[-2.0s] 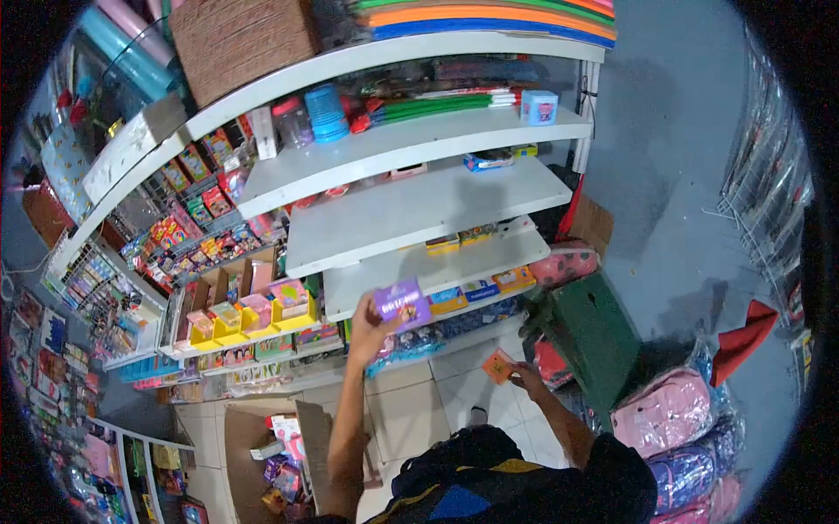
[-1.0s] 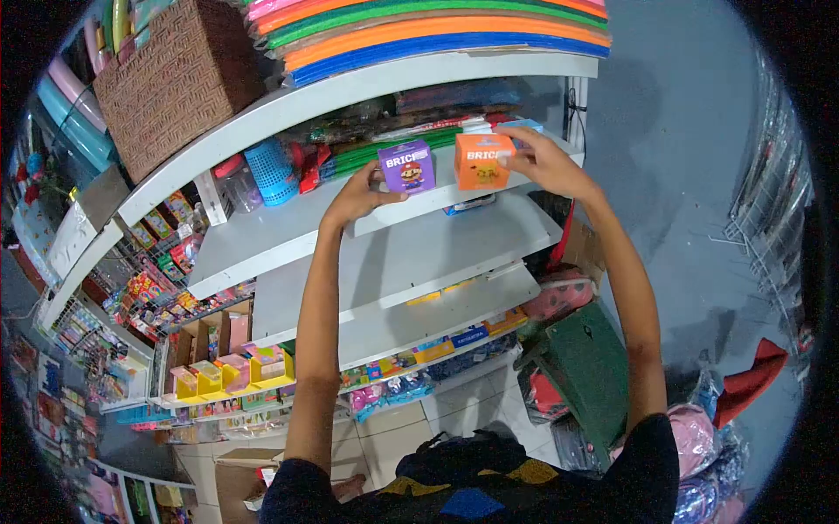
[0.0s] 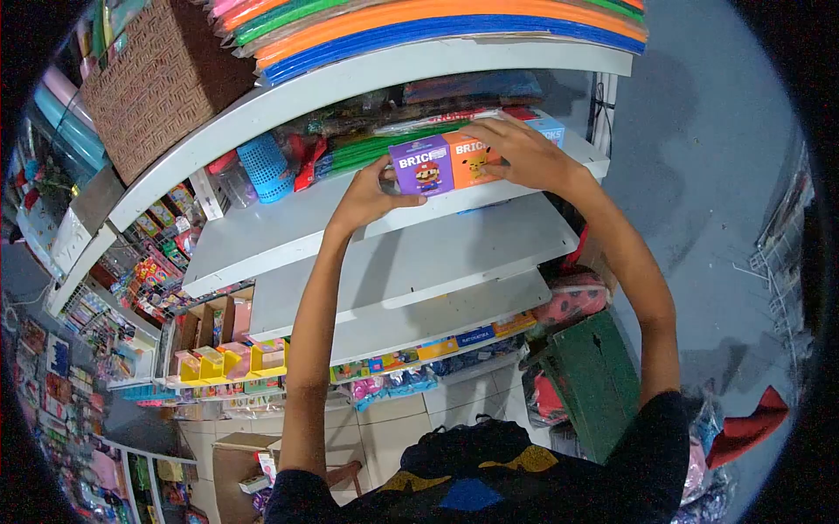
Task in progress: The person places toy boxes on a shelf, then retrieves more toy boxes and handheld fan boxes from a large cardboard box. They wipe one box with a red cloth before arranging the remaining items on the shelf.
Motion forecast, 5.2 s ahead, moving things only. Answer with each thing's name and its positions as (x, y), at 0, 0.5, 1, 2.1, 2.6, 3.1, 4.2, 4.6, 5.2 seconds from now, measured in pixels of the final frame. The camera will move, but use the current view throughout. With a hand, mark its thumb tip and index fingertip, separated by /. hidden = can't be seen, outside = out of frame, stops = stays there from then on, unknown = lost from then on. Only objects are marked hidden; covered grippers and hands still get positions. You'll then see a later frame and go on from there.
light blue Bricks toy box: (545, 130) (532, 146) (530, 147) (528, 147) (533, 148) (533, 148) hidden hidden hidden
left hand: (424, 202)/(408, 161) (439, 200)/(408, 148) (444, 200)/(418, 150) (443, 194)/(405, 138) (421, 429)/(394, 416) outside outside outside outside
right hand: (486, 168)/(466, 130) (522, 149)/(514, 102) (548, 174)/(535, 135) (552, 152)/(546, 122) (510, 382)/(510, 380) (528, 415)/(534, 413) (389, 461)/(394, 458) (302, 506)/(303, 500) (285, 501)/(284, 499)

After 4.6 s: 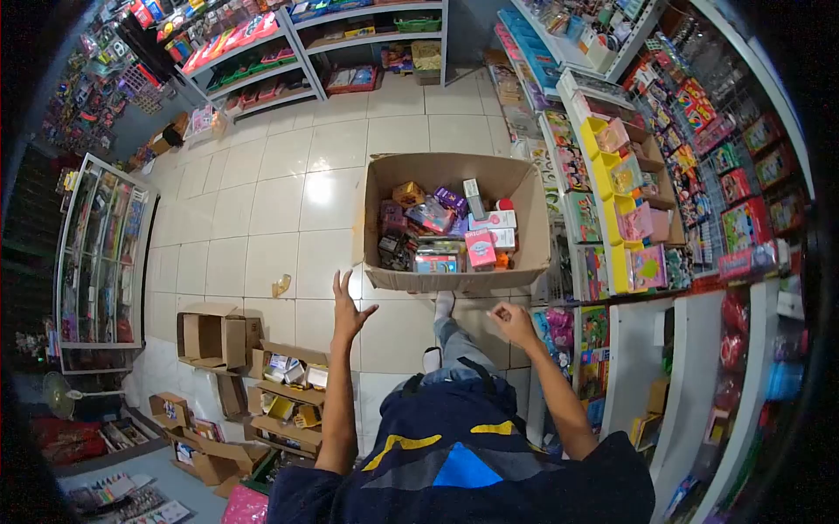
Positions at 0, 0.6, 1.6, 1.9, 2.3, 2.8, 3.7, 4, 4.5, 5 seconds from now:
yellow Bricks toy box: (408, 194) (408, 194) (408, 194) (408, 194) (408, 194) (408, 194) (402, 194) (410, 194) (430, 192) (423, 193)
salmon Bricks box with blue figure: hidden hidden hidden hidden (402, 214) (396, 204) (400, 212) (410, 201) (452, 199) (493, 205)
left hand: (373, 305)/(347, 270) (378, 280)/(374, 268) (377, 278)/(374, 266) (378, 275)/(374, 264) (378, 275)/(374, 264) (379, 275)/(375, 266) (379, 277)/(373, 266) (366, 269)/(370, 252) (429, 206)/(424, 185) (416, 199)/(413, 177)
right hand: (488, 314)/(495, 314) (471, 259)/(472, 255) (414, 231)/(414, 217) (403, 234)/(403, 228) (404, 223)/(407, 207) (407, 211)/(403, 195) (410, 218)/(404, 202) (423, 202)/(421, 200) (467, 194)/(456, 192) (508, 214)/(514, 198)

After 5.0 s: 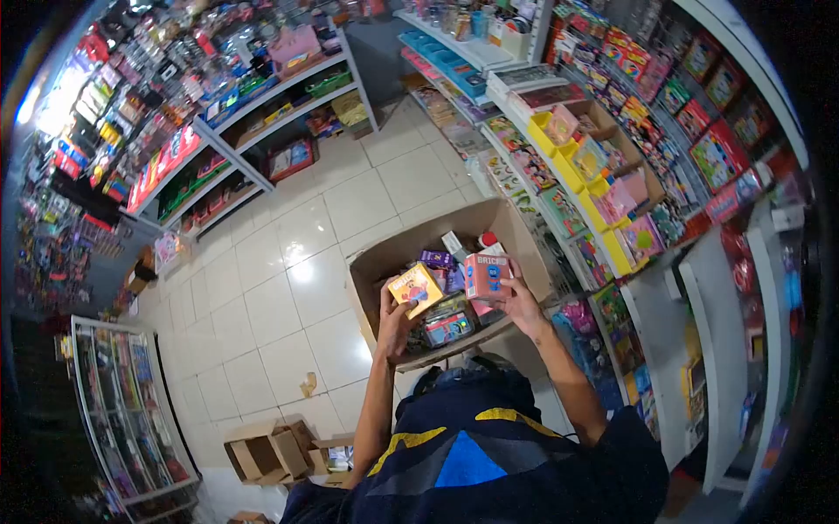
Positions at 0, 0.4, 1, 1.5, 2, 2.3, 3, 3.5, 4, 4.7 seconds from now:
yellow Bricks toy box: (416, 290) (461, 315) (578, 372) (761, 412) hidden hidden hidden hidden hidden hidden
salmon Bricks box with blue figure: (486, 276) (522, 331) (529, 462) (528, 493) (587, 474) (704, 467) hidden hidden hidden hidden
left hand: (413, 303)/(400, 278) (467, 332)/(458, 298) (569, 378)/(587, 352) (751, 418)/(771, 402) unknown
right hand: (504, 281)/(502, 258) (535, 346)/(548, 322) (535, 464)/(537, 459) (529, 493)/(531, 487) (585, 479)/(596, 482) (699, 477)/(715, 470) unknown

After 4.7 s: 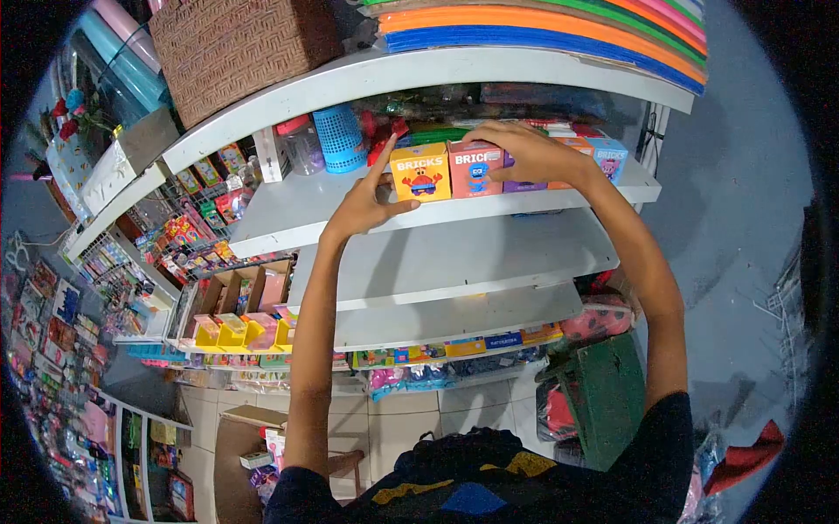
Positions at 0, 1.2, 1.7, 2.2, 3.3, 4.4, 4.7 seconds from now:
left hand: (419, 206)/(392, 136) (419, 217)/(394, 150) (382, 297)/(351, 277) outside outside outside outside
right hand: (496, 177)/(472, 142) (497, 157)/(485, 111) (551, 261)/(551, 258) (547, 459)/(558, 461) (408, 444)/(419, 439) (258, 491)/(252, 489) (267, 492)/(257, 489)

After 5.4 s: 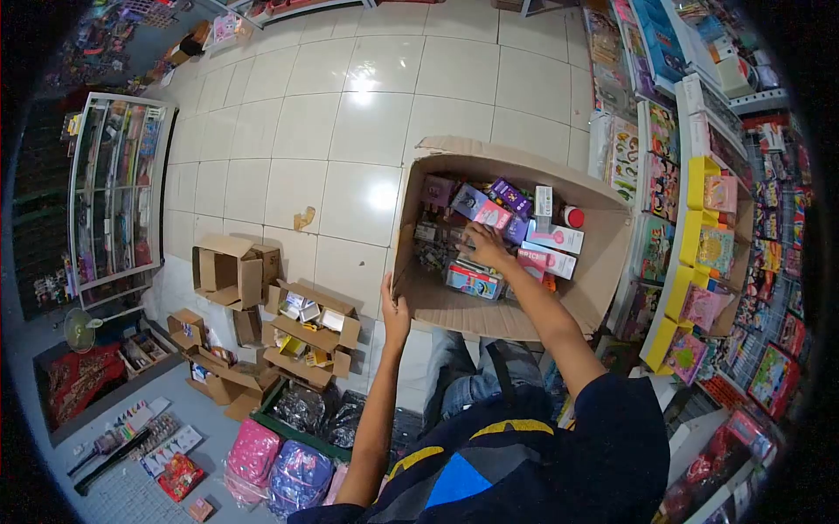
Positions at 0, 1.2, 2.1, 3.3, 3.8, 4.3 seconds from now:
pink Bricks toy box: (492, 215) (477, 256) (447, 290) (545, 379) (549, 450) outside
pink Bricks toy box: (530, 265) (530, 265) (522, 284) (591, 392) (583, 471) outside
left hand: (400, 297)/(390, 272) (438, 284)/(415, 263) (436, 299)/(430, 269) (542, 386)/(564, 359) (547, 461)/(578, 444) outside
right hand: (466, 248)/(467, 238) (484, 278)/(487, 237) (527, 287)/(537, 262) (588, 409)/(610, 396) (576, 483)/(594, 479) outside

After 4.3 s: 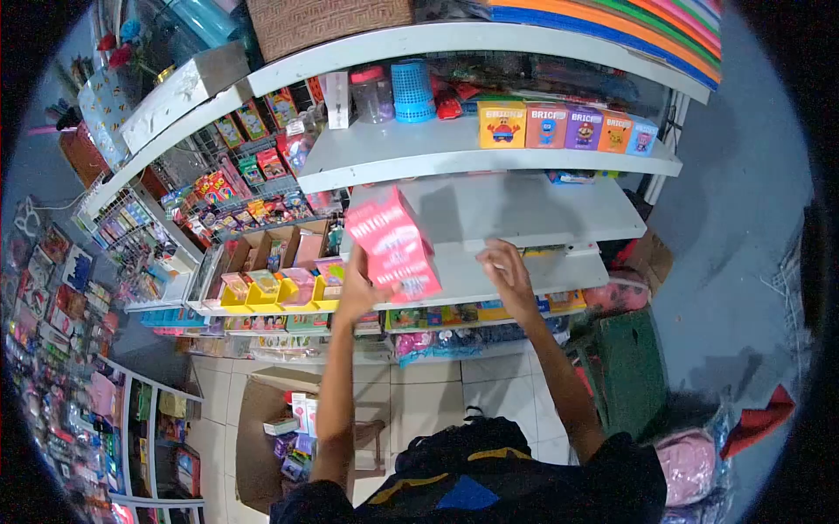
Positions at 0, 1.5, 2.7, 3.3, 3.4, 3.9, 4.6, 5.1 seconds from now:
pink Bricks toy box: (404, 271) (445, 128) (453, 129) stops
pink Bricks toy box: (383, 223) (441, 94) (448, 96) stops
left hand: (405, 286)/(376, 232) (443, 155)/(424, 107) (468, 164)/(448, 125) (468, 166)/(442, 118) (469, 167)/(436, 112) (416, 311)/(396, 292) (397, 510)/(395, 515) (296, 519)/outside
right hand: (484, 268)/(489, 243) (508, 381)/(508, 379) (511, 395)/(511, 393) (513, 398)/(512, 396) (511, 397)/(512, 396) (526, 422)/(521, 426) (459, 377)/(463, 379) (375, 439)/(377, 436)

